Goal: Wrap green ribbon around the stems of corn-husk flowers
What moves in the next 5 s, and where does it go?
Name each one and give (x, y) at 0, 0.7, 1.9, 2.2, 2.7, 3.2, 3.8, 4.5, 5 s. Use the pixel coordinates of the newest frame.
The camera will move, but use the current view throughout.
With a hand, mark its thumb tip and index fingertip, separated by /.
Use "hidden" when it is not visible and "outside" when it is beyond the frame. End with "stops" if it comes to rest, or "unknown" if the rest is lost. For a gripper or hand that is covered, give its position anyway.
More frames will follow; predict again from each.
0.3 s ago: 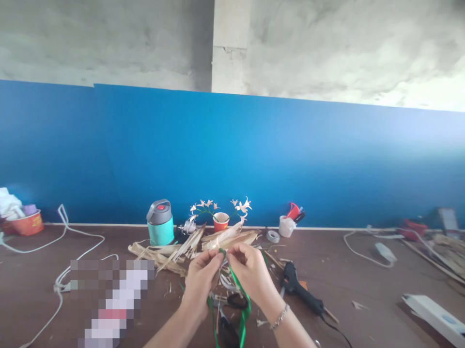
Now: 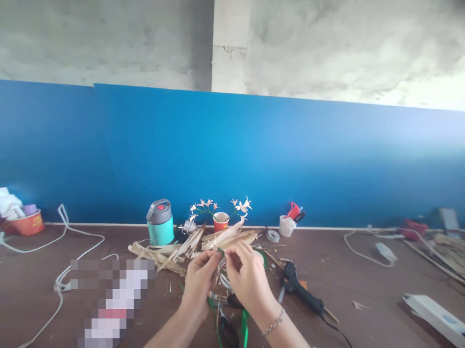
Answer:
left hand: (222, 251)/(219, 262) (224, 252)/(223, 260) (221, 253)/(221, 263) (222, 255)/(223, 259) (219, 247)/(222, 257) (221, 247)/(221, 259) (219, 250)/(221, 252) (222, 252)/(224, 254) (221, 252)/(221, 259)

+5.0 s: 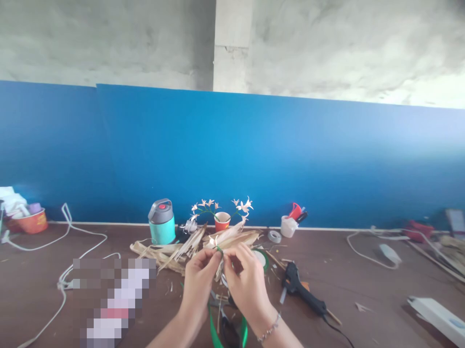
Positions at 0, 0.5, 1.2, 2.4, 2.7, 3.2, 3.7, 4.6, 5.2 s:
green satin ribbon: (243, 327) (239, 332) (244, 311) (242, 318) (242, 319) (242, 331) (239, 324) (243, 316) (242, 323)

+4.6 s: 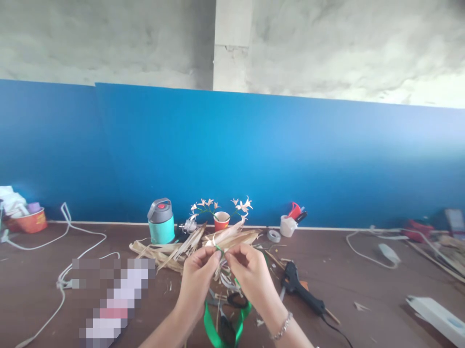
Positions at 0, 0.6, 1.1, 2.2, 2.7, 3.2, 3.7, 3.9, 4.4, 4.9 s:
corn-husk flower on a wire stem: (217, 246) (216, 247) (215, 246) (233, 251) (226, 239) (230, 243) stops
green satin ribbon: (242, 315) (240, 322) (216, 336) (217, 328) (224, 299) stops
left hand: (223, 251)/(223, 256) (223, 251)/(223, 256) (221, 249)/(221, 257) (233, 262)/(240, 277) (229, 250)/(233, 258) (230, 257)/(229, 267) (231, 257)/(228, 269) stops
right hand: (227, 255)/(227, 262) (232, 255)/(226, 258) (226, 258)/(219, 259) (236, 255)/(235, 266) (228, 242)/(233, 248) (228, 249)/(235, 254) (228, 249)/(235, 254) (230, 249)/(227, 253) (231, 251)/(229, 255) (228, 249)/(234, 256)

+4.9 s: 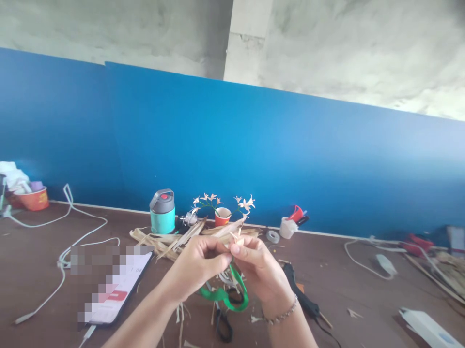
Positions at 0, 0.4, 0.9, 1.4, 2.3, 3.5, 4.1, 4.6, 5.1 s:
corn-husk flower on a wire stem: (235, 245) (236, 247) (237, 251) (237, 250) (234, 251) (235, 250) (236, 251) stops
green satin ribbon: (222, 298) (223, 299) (219, 306) (218, 308) (214, 308) (215, 307) (214, 306) (214, 308) (216, 310)
left hand: (232, 257)/(227, 267) (230, 266)/(227, 274) (229, 267)/(222, 276) (231, 268)/(226, 274) (234, 267)/(225, 271) (233, 268)/(225, 275) (231, 271)/(221, 282) (239, 274)/(227, 281) (230, 280)/(227, 282)
right hand: (232, 248)/(237, 255) (231, 254)/(241, 261) (231, 257)/(244, 266) (232, 255)/(244, 265) (236, 257)/(233, 256) (234, 255)/(237, 262) (232, 257)/(240, 266) (235, 262)/(234, 263) (237, 262)/(242, 272)

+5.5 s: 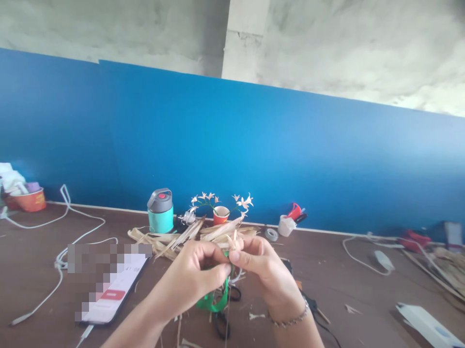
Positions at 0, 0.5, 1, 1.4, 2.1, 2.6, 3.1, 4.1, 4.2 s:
left hand: (229, 266)/(224, 278) (236, 270)/(223, 281) (228, 276)/(223, 283) (231, 266)/(221, 277) (228, 270)/(214, 282) (226, 275)/(219, 279) (227, 265)/(223, 276) (224, 284)/(222, 280) (224, 285)/(221, 281)
right hand: (233, 254)/(238, 261) (231, 260)/(235, 265) (235, 261)/(236, 271) (232, 257)/(236, 260) (230, 259)/(236, 264) (235, 258)/(233, 267) (230, 253)/(237, 261) (231, 259)/(238, 268) (231, 261)/(240, 269)

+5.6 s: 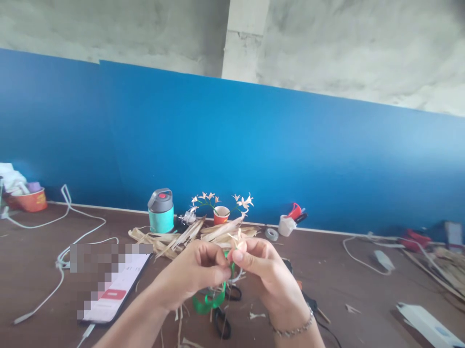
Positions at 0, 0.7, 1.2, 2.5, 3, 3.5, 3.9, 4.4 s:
green satin ribbon: (209, 303) (216, 317) (216, 313) (216, 298) (213, 308) (213, 310) (213, 307) (211, 304)
left hand: (229, 276)/(219, 281) (237, 286)/(231, 284) (236, 289)/(225, 284) (235, 268)/(223, 271) (235, 268)/(220, 278) (237, 268)/(231, 276) stops

